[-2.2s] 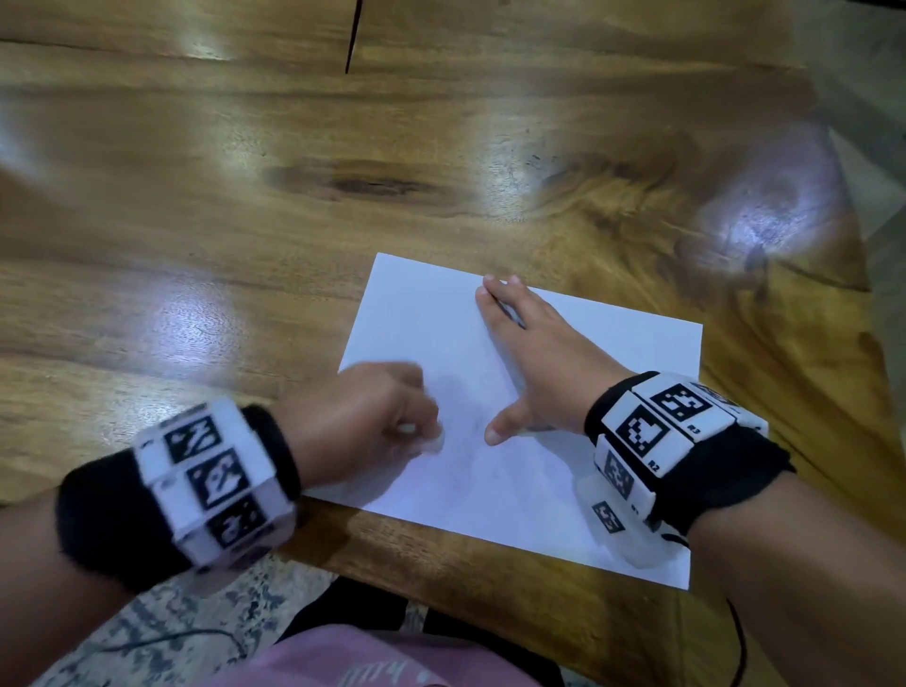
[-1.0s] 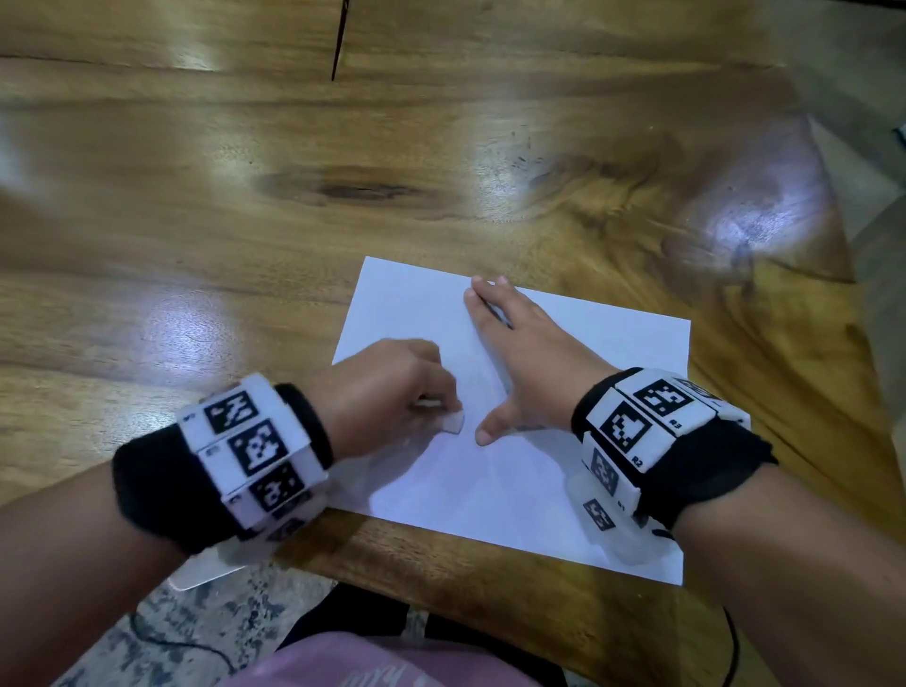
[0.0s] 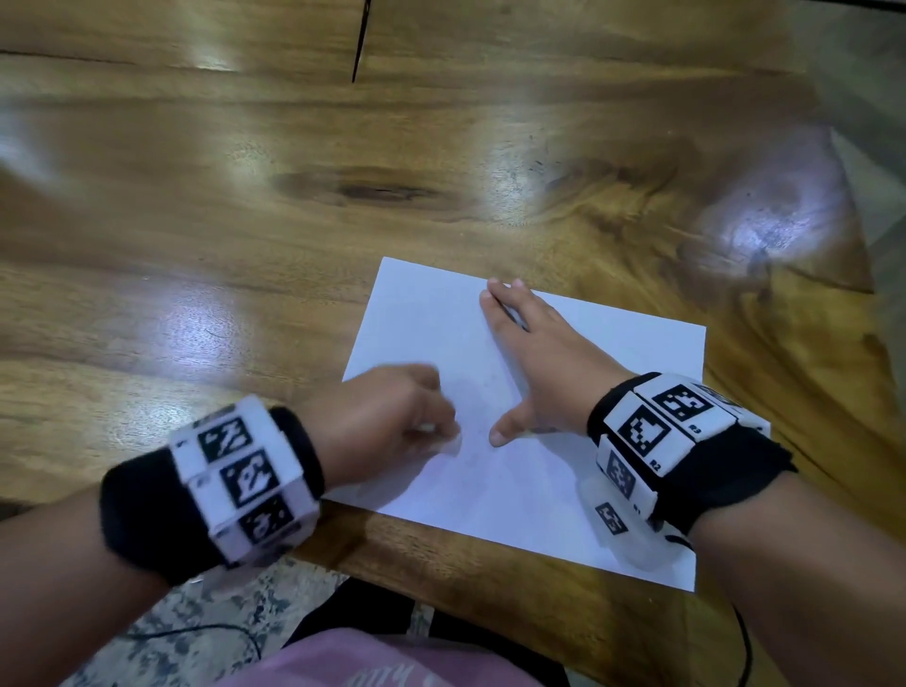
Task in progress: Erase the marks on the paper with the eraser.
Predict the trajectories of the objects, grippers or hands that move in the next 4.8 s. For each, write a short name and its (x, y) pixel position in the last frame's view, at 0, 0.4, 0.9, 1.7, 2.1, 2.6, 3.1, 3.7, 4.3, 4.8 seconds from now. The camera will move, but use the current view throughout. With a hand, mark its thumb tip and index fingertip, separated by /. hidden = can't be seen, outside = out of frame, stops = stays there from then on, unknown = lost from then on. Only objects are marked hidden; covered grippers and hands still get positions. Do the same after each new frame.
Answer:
small white eraser: (449, 443) (459, 442) (427, 430) (409, 418) (401, 458) (450, 475) (441, 487) (430, 411) (436, 392) (456, 383)
white sheet of paper: (520, 416) (518, 417) (519, 417) (520, 416) (518, 415) (518, 416) (517, 418) (498, 451) (490, 456) (487, 455)
left hand: (455, 440)/(455, 443) (463, 439)/(465, 445) (450, 429)/(427, 431) (423, 425)/(415, 421) (409, 453)/(410, 453) (459, 465)/(458, 471) (441, 472)/(461, 478) (432, 413)/(438, 417) (449, 390)/(435, 387) (471, 375)/(461, 371)
right hand: (481, 443)/(482, 286) (483, 443)/(483, 286) (483, 440)/(483, 286) (484, 440)/(482, 285) (483, 441)/(483, 287) (482, 440)/(482, 286) (482, 440)/(482, 284) (471, 469)/(482, 308) (470, 454)/(485, 310) (471, 453)/(486, 311)

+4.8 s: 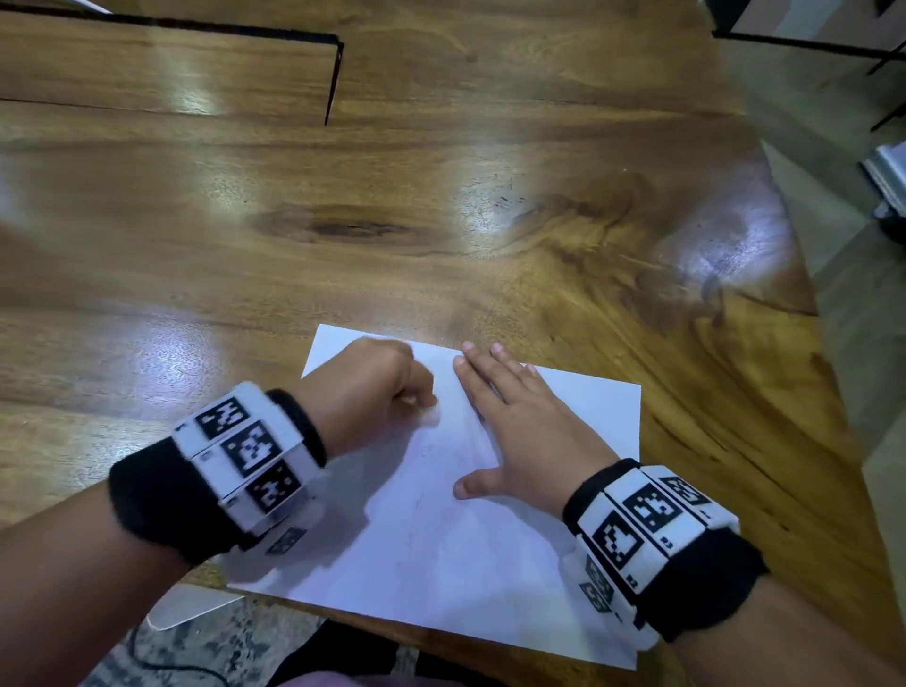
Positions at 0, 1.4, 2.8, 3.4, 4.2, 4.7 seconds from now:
small white eraser: (426, 415) (440, 369) (428, 373) (407, 455) (427, 435) (416, 503)
left hand: (440, 406)/(431, 402) (439, 359)/(443, 353) (437, 366)/(434, 357) (425, 453)/(405, 459) (428, 430)/(432, 435) (418, 501)/(414, 510)

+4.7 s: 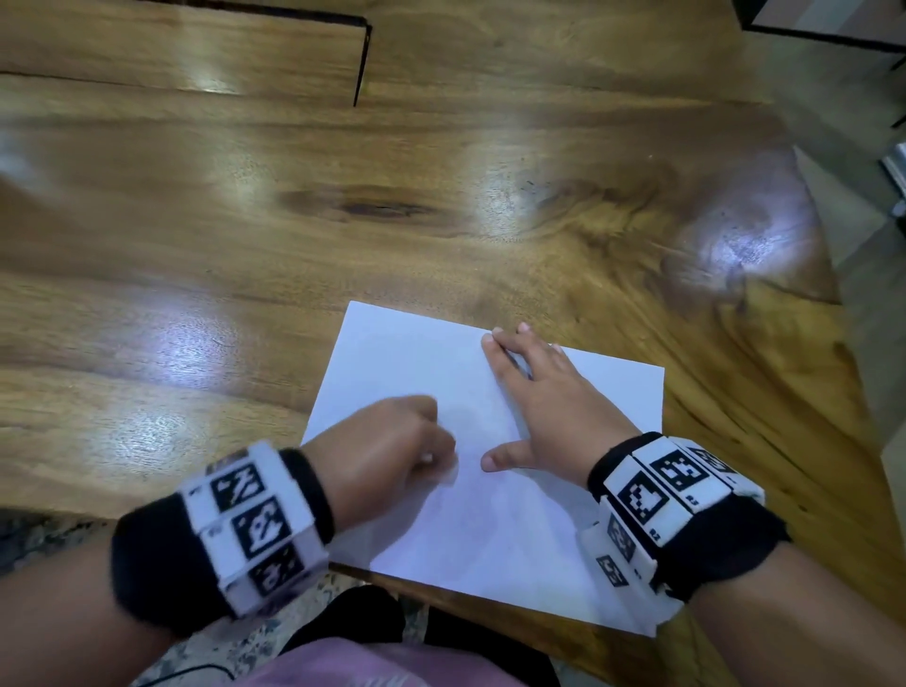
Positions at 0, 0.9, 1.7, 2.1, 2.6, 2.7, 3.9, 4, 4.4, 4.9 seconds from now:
small white eraser: (444, 472) (440, 477) (467, 408) (457, 438) (435, 454) (418, 493) (460, 458) (437, 504) (428, 513) (428, 484)
white sheet of paper: (486, 460) (483, 460) (487, 422) stops
left hand: (447, 471)/(443, 478) (446, 476)/(444, 475) (470, 402)/(470, 400) (457, 438)/(456, 445) (444, 451)/(435, 457) (416, 489)/(422, 499) (457, 453)/(454, 455) (414, 477)/(413, 462) (429, 500)/(425, 505) (431, 459)/(432, 465)

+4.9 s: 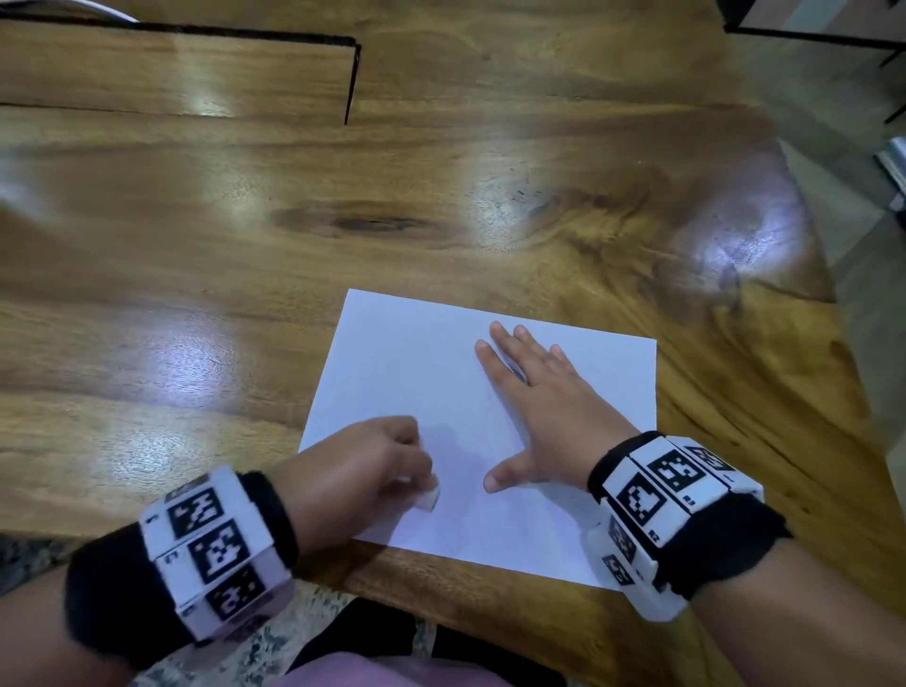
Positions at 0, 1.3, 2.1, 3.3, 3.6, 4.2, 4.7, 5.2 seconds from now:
small white eraser: (426, 497) (461, 433) (468, 453) (479, 444) (458, 501) (446, 408) (485, 417) (469, 415)
white sheet of paper: (481, 435) (465, 483) stops
left hand: (429, 473)/(430, 478) (465, 425)/(463, 421) (472, 452)/(466, 456) (481, 442)/(478, 446) (462, 505)/(462, 508) (457, 416)/(445, 415) (490, 415)/(485, 415) (468, 413)/(471, 418)
right hand: (474, 483)/(478, 331) (474, 495)/(499, 349) (474, 494)/(502, 348) (491, 500)/(507, 352) stops

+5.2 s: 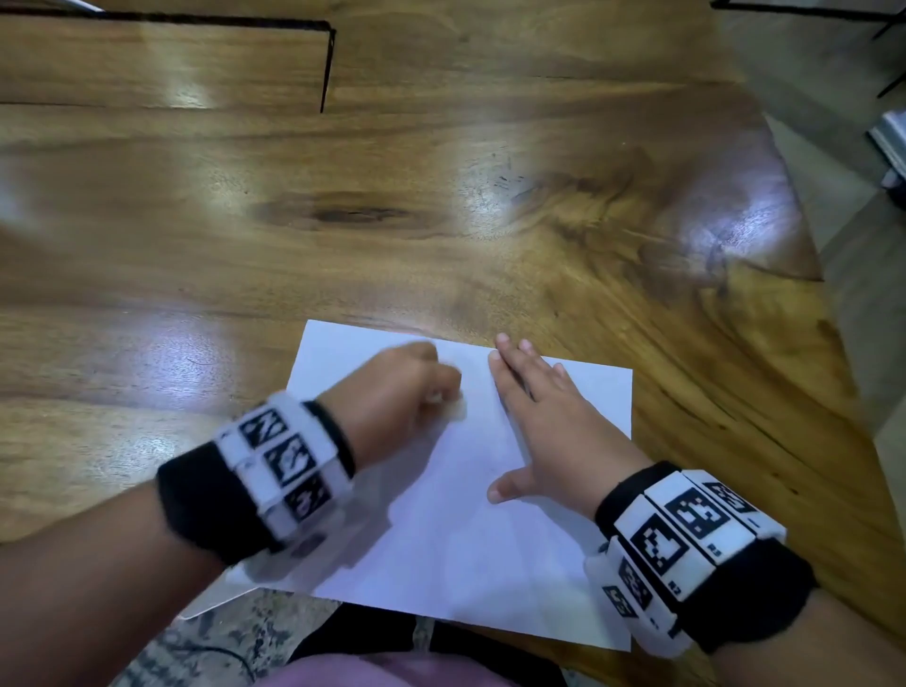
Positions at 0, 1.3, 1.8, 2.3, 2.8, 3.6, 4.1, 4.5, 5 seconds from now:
small white eraser: (453, 408) (435, 480) (453, 394) (445, 483) (463, 454) (449, 491) (465, 467) (457, 485) (485, 486)
white sheet of paper: (452, 473) (451, 473) (467, 419) stops
left hand: (452, 406)/(454, 410) (449, 487)/(452, 470) (447, 395)/(461, 380) (455, 480)/(454, 483) (465, 455)/(470, 456) (453, 468)/(458, 466) (473, 467)/(467, 472) (468, 482)/(471, 482) (488, 484)/(492, 482)
right hand: (478, 491)/(490, 341) (480, 492)/(489, 344) (486, 462)/(492, 329) (484, 468)/(495, 329) (483, 467)/(494, 329) (492, 490)/(494, 331) (500, 506)/(496, 331) stops

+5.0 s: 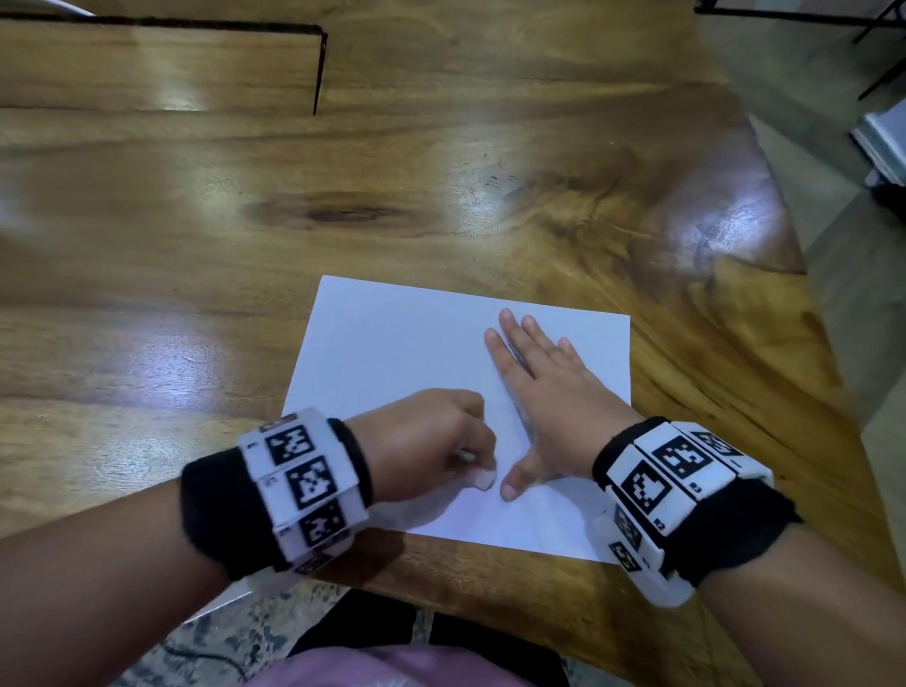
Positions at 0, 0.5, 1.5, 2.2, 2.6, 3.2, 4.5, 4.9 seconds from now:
small white eraser: (481, 477) (481, 442) (432, 415) (492, 341) (489, 342) (480, 364) (469, 400) (448, 393)
white sheet of paper: (457, 412) (458, 413) (429, 439) stops
left hand: (484, 475)/(488, 473) (489, 434)/(486, 437) (439, 416)/(441, 400) (500, 336)/(501, 327) (495, 336)/(497, 327) (492, 354)/(487, 351) (472, 389)/(471, 381) (455, 377)/(450, 374)
right hand: (493, 496)/(490, 324) (496, 495)/(490, 324) (484, 479)/(521, 328) (481, 469)/(513, 319) stops

